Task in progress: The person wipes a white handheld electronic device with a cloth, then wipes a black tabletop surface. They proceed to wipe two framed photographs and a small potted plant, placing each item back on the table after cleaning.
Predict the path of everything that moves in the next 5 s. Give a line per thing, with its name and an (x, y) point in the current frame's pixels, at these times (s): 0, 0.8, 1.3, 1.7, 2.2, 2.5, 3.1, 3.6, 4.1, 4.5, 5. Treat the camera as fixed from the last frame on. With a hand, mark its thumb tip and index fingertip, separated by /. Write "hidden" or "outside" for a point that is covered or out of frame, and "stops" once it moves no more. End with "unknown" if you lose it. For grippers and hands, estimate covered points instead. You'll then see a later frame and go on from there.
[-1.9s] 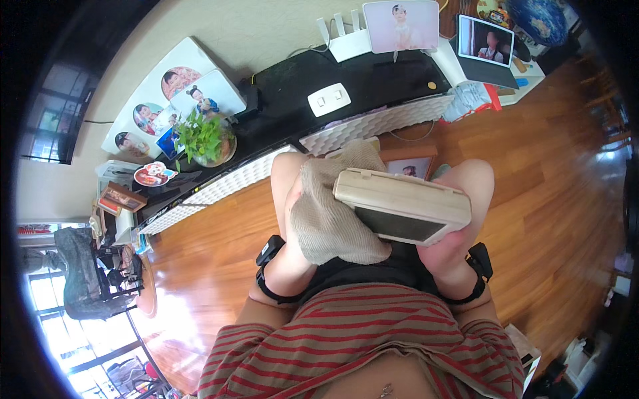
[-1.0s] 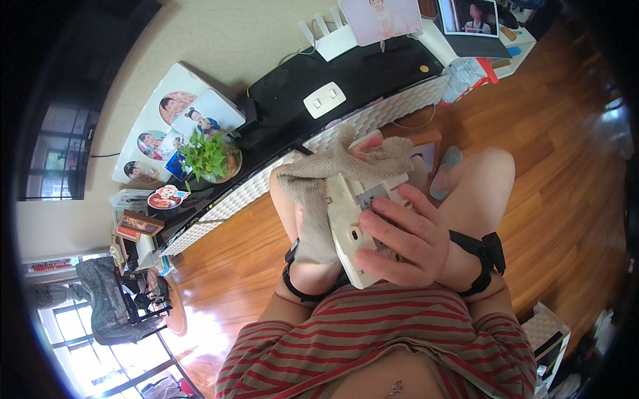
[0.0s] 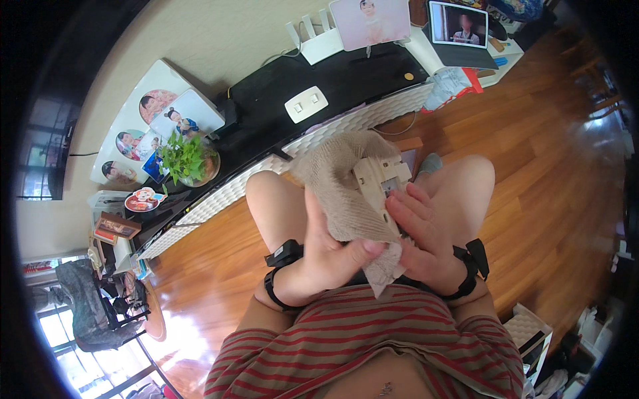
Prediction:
white electronic device with screen: (383, 197) (385, 185) (386, 193) (392, 202) (370, 202) (369, 211) (339, 178) (369, 165) (333, 210) (328, 200) (351, 206)
beige cloth: (341, 192) (351, 137) (365, 147) (373, 162) (353, 165) (346, 234) (306, 209) (302, 199) (367, 155) (386, 201) (413, 176)
left hand: (339, 201)/(353, 145) (358, 177)/(368, 149) (366, 180)/(371, 143) (379, 201)/(379, 145) (326, 145)/(369, 141) (329, 177)/(390, 176) (307, 173)/(325, 145) (269, 157)/(328, 129) (275, 159)/(364, 145) (272, 165)/(352, 145) (273, 179)/(335, 151)
right hand: (378, 252)/(378, 239) (373, 222)/(387, 174) (368, 221)/(382, 174) (368, 215)/(374, 174) (404, 236)/(392, 179) (414, 215)/(388, 164) (376, 220)/(374, 166) (415, 178)/(387, 153) (371, 203)/(372, 160) (395, 186)/(388, 185) (406, 187)/(399, 178)

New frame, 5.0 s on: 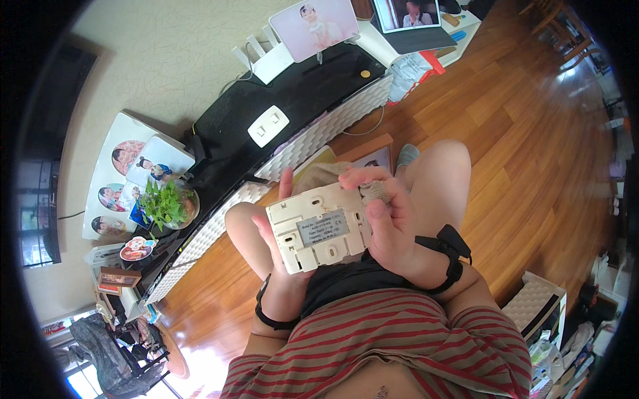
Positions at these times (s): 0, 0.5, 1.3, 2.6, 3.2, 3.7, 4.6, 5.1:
white electronic device with screen: (321, 227) (309, 225) (275, 248) (288, 256) (289, 254) (293, 253) (286, 265) (288, 262)
beige cloth: (371, 192) (370, 200) (318, 220) (319, 218) (317, 219) (318, 218) (341, 232) (343, 234)
left hand: (238, 220)/(296, 175) (259, 206)/(306, 176) (236, 296)/(252, 215) (284, 334)/(205, 218) (283, 318)/(207, 213) (285, 333)/(219, 200) (236, 322)/(230, 195) (216, 317)/(236, 188)
right hand: (365, 205)/(357, 197) (401, 184)/(385, 167) (325, 240)/(320, 233) (318, 251)/(321, 238) (322, 259)/(329, 250) (324, 258)/(319, 239) (339, 252)/(339, 237) (348, 251)/(354, 243)

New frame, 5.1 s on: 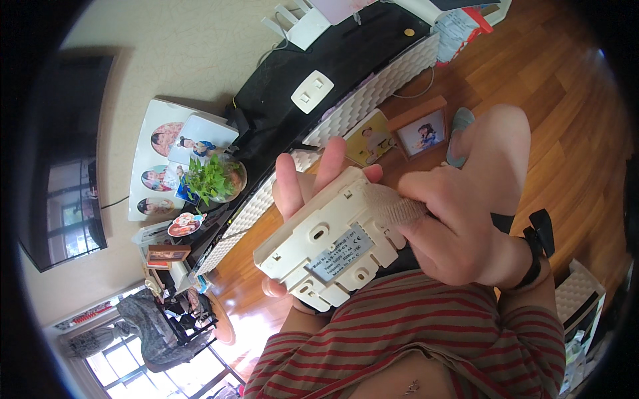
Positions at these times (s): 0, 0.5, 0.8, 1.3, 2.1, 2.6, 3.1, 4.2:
white electronic device with screen: (332, 241) (324, 243) (325, 242) (331, 242) (361, 250) (356, 231) (367, 231) (372, 237)
beige cloth: (395, 209) (385, 207) (385, 206) (387, 205) (400, 218) (395, 246) (424, 159) (390, 161)
left hand: (250, 302)/(273, 160) (268, 320)/(266, 160) (273, 322)/(268, 160) (279, 306)/(275, 158) (360, 318)/(228, 243) (394, 232)/(270, 193) (387, 289)/(248, 201) (389, 297)/(256, 191)
right hand: (401, 230)/(408, 221) (390, 230)/(387, 212) (388, 229)/(387, 210) (390, 229)/(386, 210) (393, 231)/(397, 221) (396, 253)/(403, 248) (391, 259)/(403, 247) (405, 251)/(396, 180)

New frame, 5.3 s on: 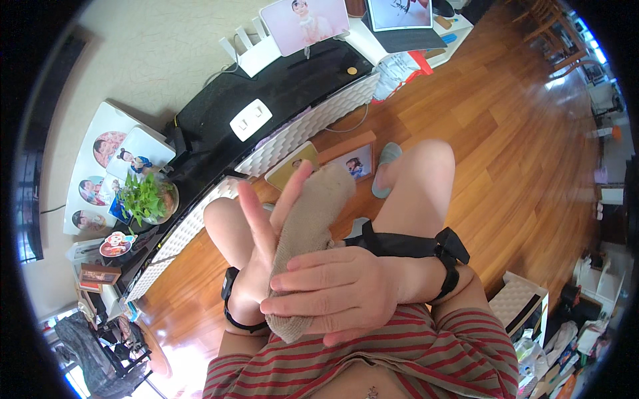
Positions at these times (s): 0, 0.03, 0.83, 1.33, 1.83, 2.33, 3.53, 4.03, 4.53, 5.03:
white electronic device with screen: hidden hidden (299, 255) (287, 227) (273, 247) (280, 226) (258, 217) (274, 215) (284, 213) (279, 213)
beige cloth: (308, 227) (311, 227) (322, 198) (345, 174) (291, 180) (303, 186) (289, 182) (301, 182) (317, 181) (320, 171)
left hand: (279, 213)/(294, 171) (279, 211)/(305, 174) (309, 309)/(212, 176) (294, 259)/(230, 145) (221, 194)/(270, 145) (222, 201)/(285, 154) (181, 197)/(253, 126) (202, 191)/(275, 136) (204, 189)/(281, 139) (194, 185)/(272, 134)
right hand: (328, 342)/(303, 315) (326, 343)/(303, 317) (327, 248)/(311, 222) (377, 171)/(332, 132) (287, 273)/(274, 237) (306, 237)/(294, 206) (295, 233)/(290, 210) (307, 219)/(306, 200) (334, 196)/(317, 180) (334, 194)/(319, 182)

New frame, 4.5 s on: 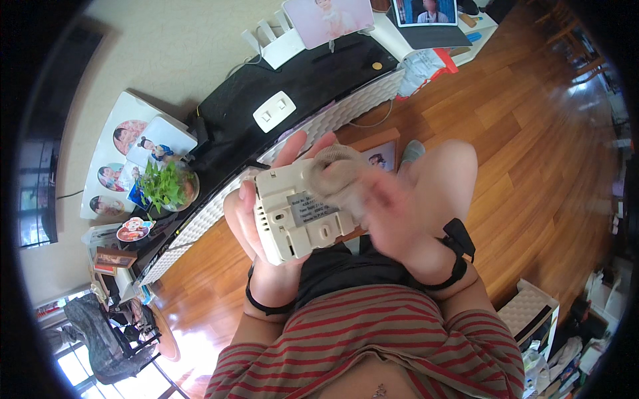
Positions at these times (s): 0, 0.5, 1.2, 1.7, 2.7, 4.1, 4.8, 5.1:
white electronic device with screen: (305, 207) (299, 208) (288, 185) (272, 191) (305, 170) (286, 215) (319, 203) (319, 193)
beige cloth: (339, 178) (343, 168) (330, 179) (345, 176) (384, 184) (356, 166) (366, 158) (370, 164)
left hand: (225, 181)/(304, 133) (214, 176)/(295, 128) (226, 173)/(282, 137) (200, 181)/(248, 142) (243, 162)/(282, 137) (329, 215)/(292, 176) (284, 219)/(268, 166) (335, 251)/(247, 146)
right hand: (355, 194)/(339, 177) (356, 191)/(341, 178) (310, 250)/(310, 236) (359, 187)/(348, 175) (404, 195)/(371, 161) (324, 251)/(314, 240) (353, 205)/(364, 155) (339, 209)/(359, 153)

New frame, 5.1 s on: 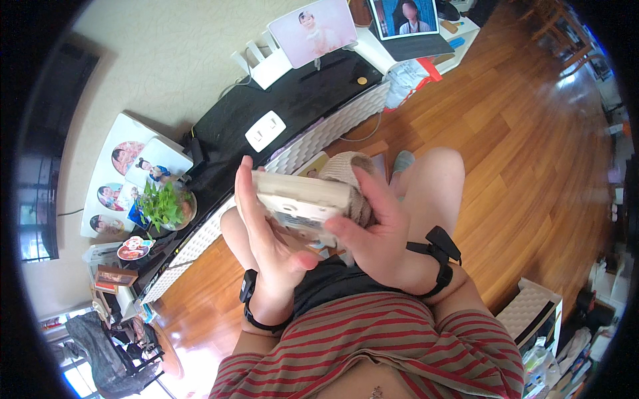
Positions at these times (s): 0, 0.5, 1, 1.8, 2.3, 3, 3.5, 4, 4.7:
white electronic device with screen: (304, 207) (270, 211) (277, 224) (286, 232) (264, 244) (249, 235) (237, 227) (239, 224) (243, 216)
beige cloth: (349, 178) (376, 183) (283, 209) (261, 225) (285, 196) (321, 165) (300, 203) (313, 202) (305, 208)
left hand: (319, 259)/(238, 167) (218, 200)/(276, 152) (222, 222)/(269, 155) (229, 198)/(266, 153) (226, 283)/(247, 168) (172, 263)/(218, 161) (166, 264)/(218, 154) (170, 237)/(216, 151) (168, 240)/(229, 144)
right hand: (322, 221)/(339, 168) (442, 149)/(380, 116) (273, 295)/(258, 223) (280, 328)/(273, 245) (295, 303)/(284, 190) (377, 178)/(332, 131) (298, 272)/(281, 224) (325, 217)/(308, 201) (308, 213)/(299, 195)

